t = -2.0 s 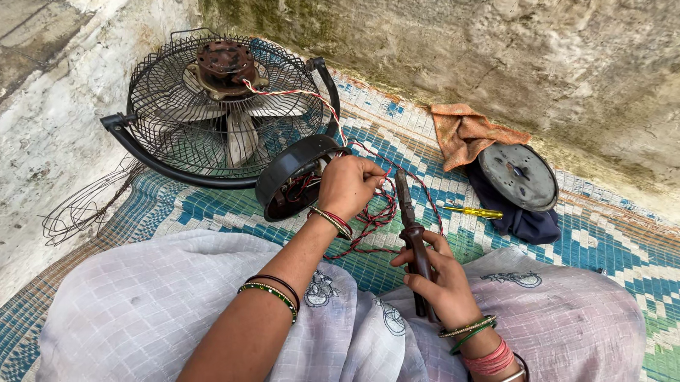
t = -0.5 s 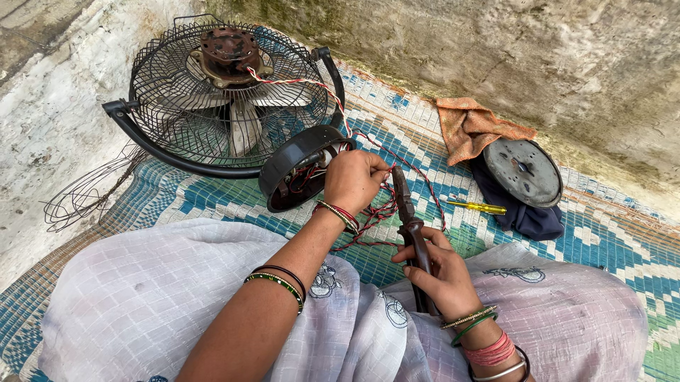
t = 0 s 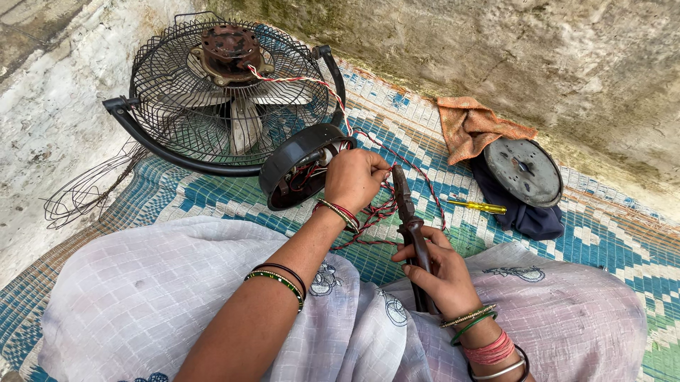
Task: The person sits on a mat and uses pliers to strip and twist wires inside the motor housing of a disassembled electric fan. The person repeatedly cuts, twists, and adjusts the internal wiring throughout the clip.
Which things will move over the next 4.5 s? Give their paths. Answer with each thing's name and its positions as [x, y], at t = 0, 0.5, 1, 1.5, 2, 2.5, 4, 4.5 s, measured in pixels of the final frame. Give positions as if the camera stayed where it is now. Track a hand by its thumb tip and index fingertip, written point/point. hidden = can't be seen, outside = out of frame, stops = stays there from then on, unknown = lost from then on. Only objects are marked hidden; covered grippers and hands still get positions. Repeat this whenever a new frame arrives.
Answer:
dark brown pliers: [411, 228] [411, 228] [411, 229] [425, 234] [433, 250] [417, 234] [417, 238] [463, 288]
left hand: [387, 172]/[388, 168] [388, 173]/[387, 168] [385, 174]/[387, 170] [380, 179]/[387, 178] [380, 176]/[382, 174] [380, 175]/[383, 175] [370, 181]/[377, 183] [363, 185]/[366, 185]
right hand: [408, 272]/[397, 258] [409, 272]/[397, 260] [410, 273]/[399, 262] [428, 284]/[417, 275] [439, 303]/[419, 287] [417, 283]/[398, 267] [420, 287]/[410, 281] [479, 366]/[467, 356]

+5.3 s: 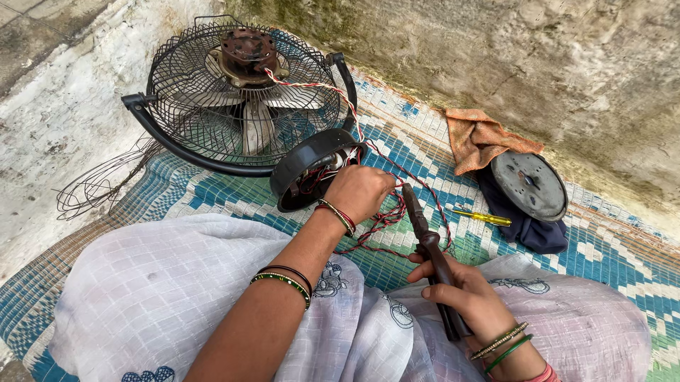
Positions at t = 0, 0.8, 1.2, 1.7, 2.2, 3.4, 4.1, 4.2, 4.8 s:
dark brown pliers: [429, 242] [425, 243] [427, 242] [433, 257] [439, 253] [428, 245] [433, 247] [433, 247] [474, 245]
left hand: [386, 186]/[388, 190] [388, 186]/[391, 188] [388, 186]/[391, 188] [382, 190]/[385, 193] [379, 189]/[381, 192] [377, 190]/[386, 190] [380, 189]/[384, 193] [381, 191]/[384, 194] [370, 192]/[385, 188]
right hand: [430, 295]/[415, 283] [422, 294]/[408, 272] [423, 293]/[412, 280] [439, 308]/[431, 304] [444, 308]/[430, 296] [430, 294]/[419, 289] [439, 291]/[429, 290] [439, 293]/[430, 292] [478, 302]/[463, 282]

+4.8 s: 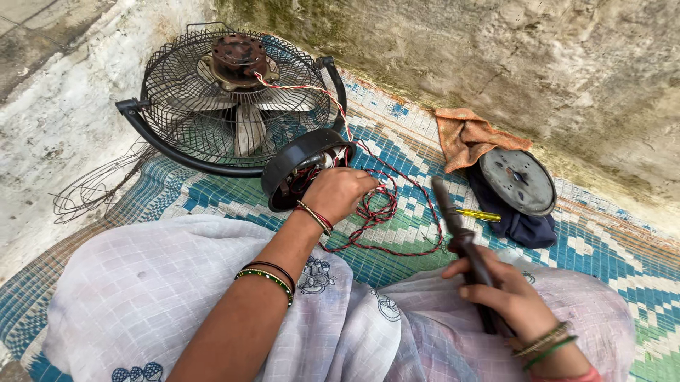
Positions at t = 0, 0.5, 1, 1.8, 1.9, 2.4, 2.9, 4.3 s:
dark brown pliers: [463, 240] [418, 237] [404, 222] [407, 218] [456, 211] [407, 220] stops
left hand: [362, 191]/[376, 186] [370, 186]/[381, 181] [377, 177]/[377, 174] [378, 183]/[382, 178] [373, 183]/[378, 179] [374, 174]/[377, 172] [376, 178]/[379, 177] [377, 180]/[382, 175]
right hand: [468, 296]/[454, 276] [417, 280]/[403, 270] [404, 263]/[387, 250] [404, 252]/[396, 248] [444, 225]/[440, 224] [410, 268]/[394, 252] [402, 265]/[390, 257] [408, 257]/[395, 252]

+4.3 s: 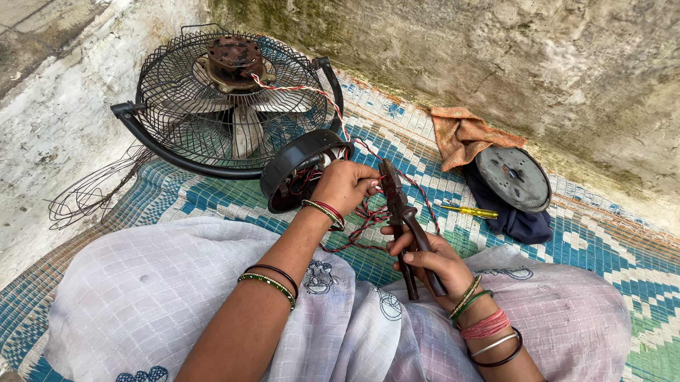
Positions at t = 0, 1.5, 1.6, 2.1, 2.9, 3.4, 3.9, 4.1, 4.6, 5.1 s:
left hand: [375, 181]/[380, 175] [373, 184]/[380, 178] [372, 187]/[380, 182] [362, 194]/[371, 190] [365, 189]/[370, 186] [373, 177]/[377, 174] [370, 181]/[374, 177] stops
right hand: [408, 257]/[394, 252] [403, 263]/[395, 256] [401, 263]/[392, 254] [389, 255]/[384, 245] [394, 245]/[384, 233] [400, 259]/[392, 246] [399, 258]/[390, 251] [401, 259]/[393, 253] [399, 261]/[391, 253] [402, 267]/[395, 263]

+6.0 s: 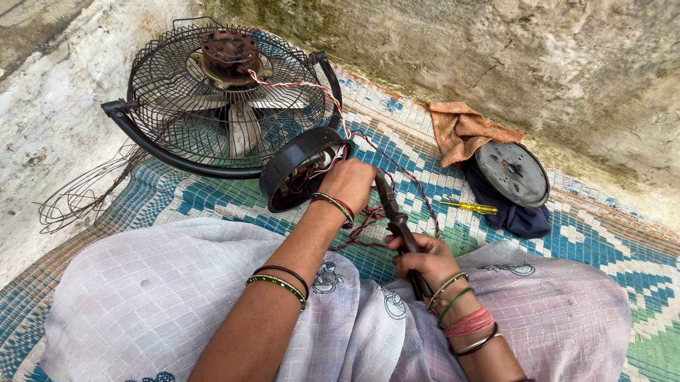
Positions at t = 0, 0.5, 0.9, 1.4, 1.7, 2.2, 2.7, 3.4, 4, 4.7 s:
dark brown pliers: [397, 223] [490, 223] [417, 209] [409, 222] stops
red and black twisted wire: [372, 214] [386, 224] [382, 202] [380, 201] stops
left hand: [358, 187]/[364, 184] [380, 204]/[384, 203] [381, 182]/[381, 182] [377, 168]/[381, 176] [378, 169]/[381, 175] [384, 175]/[387, 172] [382, 170]/[386, 168] [385, 175]/[388, 177] [387, 181]/[385, 188] [387, 180]/[386, 181]
right hand: [402, 264]/[394, 248] [443, 227]/[441, 214] [405, 243]/[406, 234] [409, 196]/[412, 188] [387, 169]/[389, 165] [394, 170]/[393, 170] [395, 174]/[391, 167] [398, 174]/[397, 168] [394, 171]/[390, 173] [394, 181]/[396, 177]

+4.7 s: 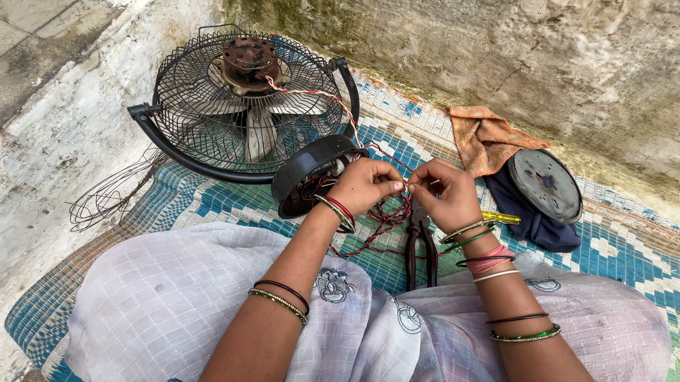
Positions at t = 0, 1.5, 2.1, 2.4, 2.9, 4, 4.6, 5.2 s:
dark brown pliers: [419, 231] [436, 224] [415, 218] [415, 214] [417, 224] [420, 226] stops
left hand: [403, 187]/[401, 188] [396, 184]/[394, 182] [394, 188]/[402, 179] [392, 180]/[396, 158] [388, 168]/[388, 167] [387, 173]/[389, 171] [387, 175]/[391, 169] [386, 180]/[389, 170]
right hand: [410, 189]/[413, 184] [422, 227]/[424, 229] [427, 255]/[416, 240] [427, 253]/[426, 249] [417, 261]/[416, 251] [420, 262]/[428, 254] [423, 260]/[420, 243] [421, 258]/[420, 247]

